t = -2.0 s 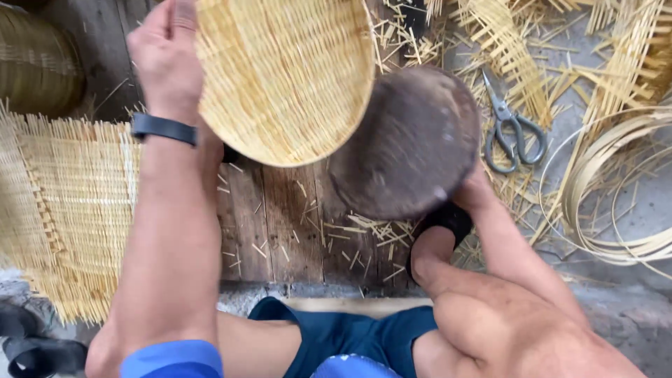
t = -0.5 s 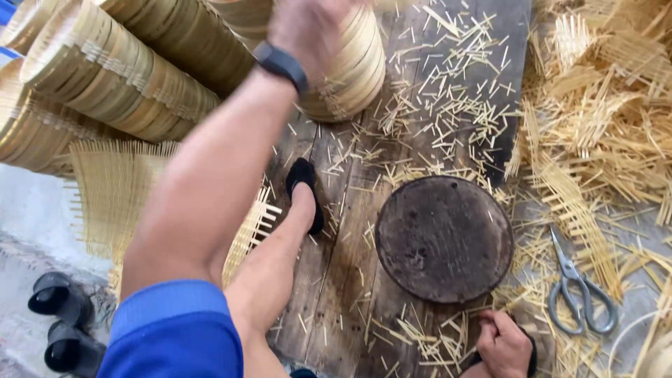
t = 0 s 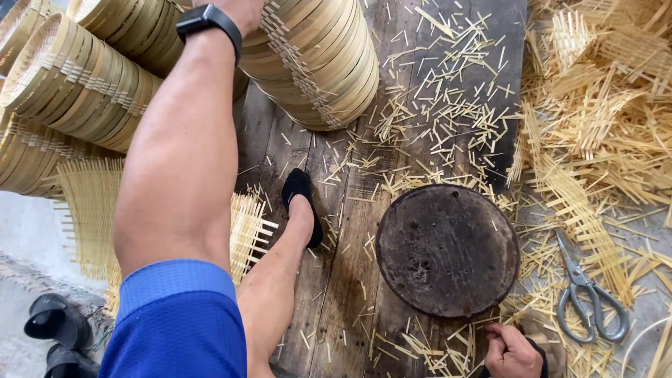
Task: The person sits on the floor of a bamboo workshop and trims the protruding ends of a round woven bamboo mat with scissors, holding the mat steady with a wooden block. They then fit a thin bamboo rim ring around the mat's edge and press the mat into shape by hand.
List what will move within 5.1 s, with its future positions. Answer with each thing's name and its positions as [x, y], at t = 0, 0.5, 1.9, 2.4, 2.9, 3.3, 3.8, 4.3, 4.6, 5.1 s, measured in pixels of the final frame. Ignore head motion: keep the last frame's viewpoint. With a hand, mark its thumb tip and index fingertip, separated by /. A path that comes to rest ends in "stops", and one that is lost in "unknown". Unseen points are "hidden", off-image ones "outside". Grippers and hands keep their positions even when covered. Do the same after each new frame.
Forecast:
square woven bamboo mat: [100, 215] [100, 215] [121, 225] [74, 199] outside [508, 278] [498, 253] [497, 244] [495, 253] [489, 232]
right hand: [500, 334]/[492, 325] [495, 315]/[486, 309] unknown

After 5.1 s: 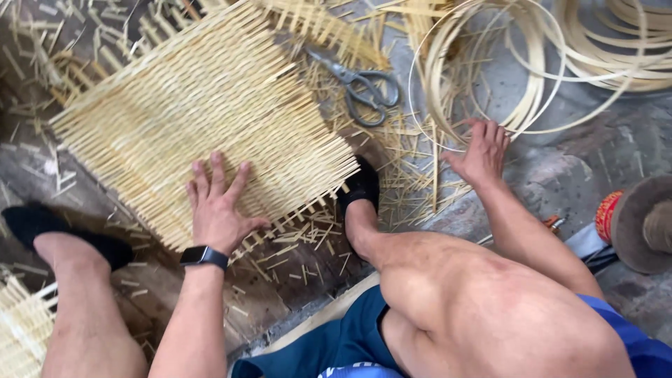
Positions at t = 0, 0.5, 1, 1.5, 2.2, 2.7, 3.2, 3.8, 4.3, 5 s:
square woven bamboo mat: [205, 126] [201, 126] [192, 157] stops
thin bamboo rim ring: [488, 76] [566, 55] [237, 86] [184, 56] [166, 138] [162, 128] [136, 104] [195, 108] [231, 120] [240, 111]
left hand: [269, 226]/[247, 162] [264, 179]/[215, 134] [55, 165]/[93, 138] [60, 198]/[90, 212] outside outside/[33, 180] [43, 193]/[69, 192] [139, 170]/[128, 171] [172, 172]/[161, 172] [176, 162]/[166, 160]
right hand: [446, 152]/[469, 124] [485, 88]/[485, 86] outside outside outside/[252, 47] [233, 15]/[214, 27] [242, 46]/[234, 17] [269, 63]/[264, 47] [291, 73]/[291, 64] [299, 65]/[305, 49]

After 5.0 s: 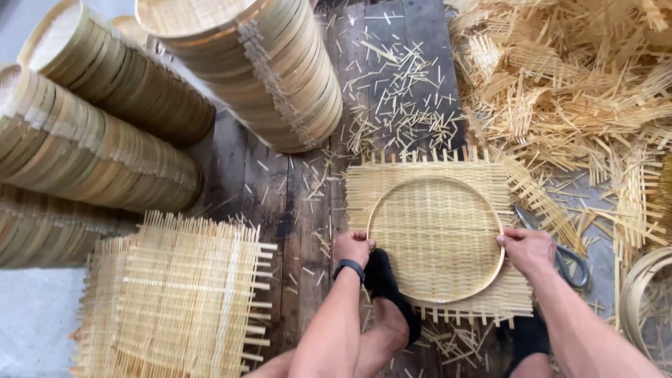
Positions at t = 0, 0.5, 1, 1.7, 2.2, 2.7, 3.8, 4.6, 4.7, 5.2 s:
square woven bamboo mat: [436, 236] [436, 236] [425, 212] [433, 211] [425, 236] [425, 229] [425, 236] [425, 237] [429, 228] [414, 235]
thin bamboo rim ring: [436, 239] [433, 251] [435, 227] [430, 234] [425, 256] [420, 240] [429, 236] [425, 237] [429, 228] [414, 235]
left hand: [372, 242]/[367, 237] [366, 250]/[360, 244] [415, 176]/[409, 176] [426, 174]/[428, 173] [426, 183]/[413, 194] [425, 176]/[416, 185] [369, 211]/[364, 215] [349, 204]/[360, 213] [347, 201]/[352, 217] [357, 214]/[357, 218]
right hand: [499, 238]/[508, 231] [503, 249]/[511, 242] [394, 299]/[401, 254] [433, 226]/[428, 211] [451, 189]/[450, 194] [456, 163]/[443, 172] [368, 208]/[384, 205] unknown

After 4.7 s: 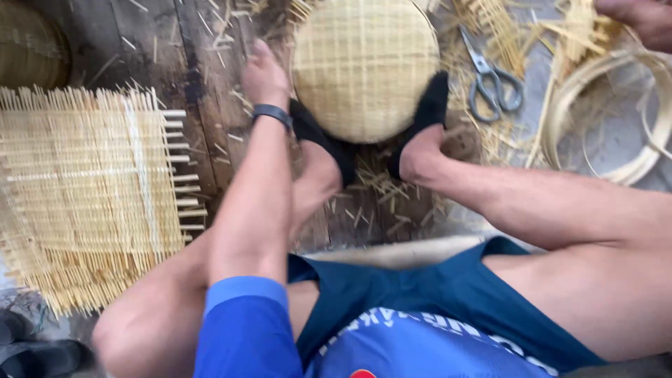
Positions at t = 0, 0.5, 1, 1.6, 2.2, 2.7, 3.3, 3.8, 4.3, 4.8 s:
dark round wooden mold block: hidden hidden [370, 62] [357, 79] [359, 88] [347, 102] [337, 95] [343, 87] [347, 92] [353, 99]
square woven bamboo mat: [364, 65] [349, 76] [369, 65] [356, 88] [358, 94] [345, 108] [337, 101] [344, 95] [345, 99] [348, 105]
thin bamboo rim ring: [364, 65] [349, 76] hidden hidden hidden hidden hidden hidden hidden [352, 103]
gray metal scissors: [486, 76] [486, 76] [486, 76] [486, 76] [464, 62] [465, 69] [456, 81] [442, 84] [426, 72] [414, 72]
left hand: [262, 43]/[275, 66] [278, 60]/[281, 67] [262, 67]/[289, 65] [358, 95]/[323, 71] [345, 101]/[353, 63] [383, 90]/[351, 49] [374, 110]/[343, 72] [375, 109]/[358, 62] [370, 121]/[364, 68] [365, 131]/[372, 80]
right hand: [528, 37]/[538, 21] [411, 73]/[419, 74] [456, 31]/[431, 37] [364, 85]/[339, 46] [470, 55]/[474, 52] [461, 102]/[464, 96] [441, 93]/[460, 90] [457, 97]/[472, 102] [437, 80]/[456, 76] [427, 83]/[445, 69]

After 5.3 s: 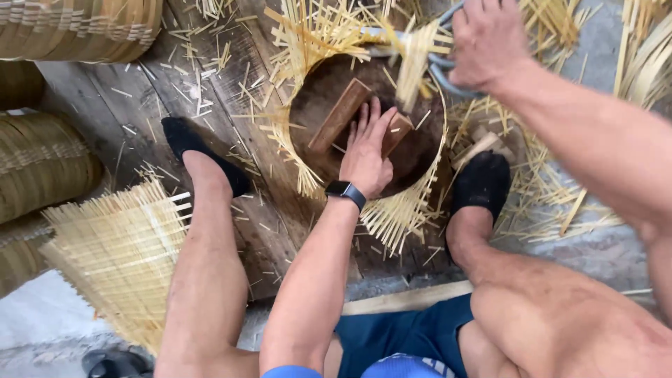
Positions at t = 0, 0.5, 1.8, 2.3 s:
gray metal scissors: [425, 47] [429, 53] [457, 41] [400, 47]
left hand: [380, 162]/[394, 109] [370, 170]/[393, 132] [415, 128]/[343, 104] [417, 139]/[347, 104]
right hand: [459, 55]/[483, 31] [458, 55]/[476, 31] [492, 64]/[511, 41] [462, 42]/[475, 39]

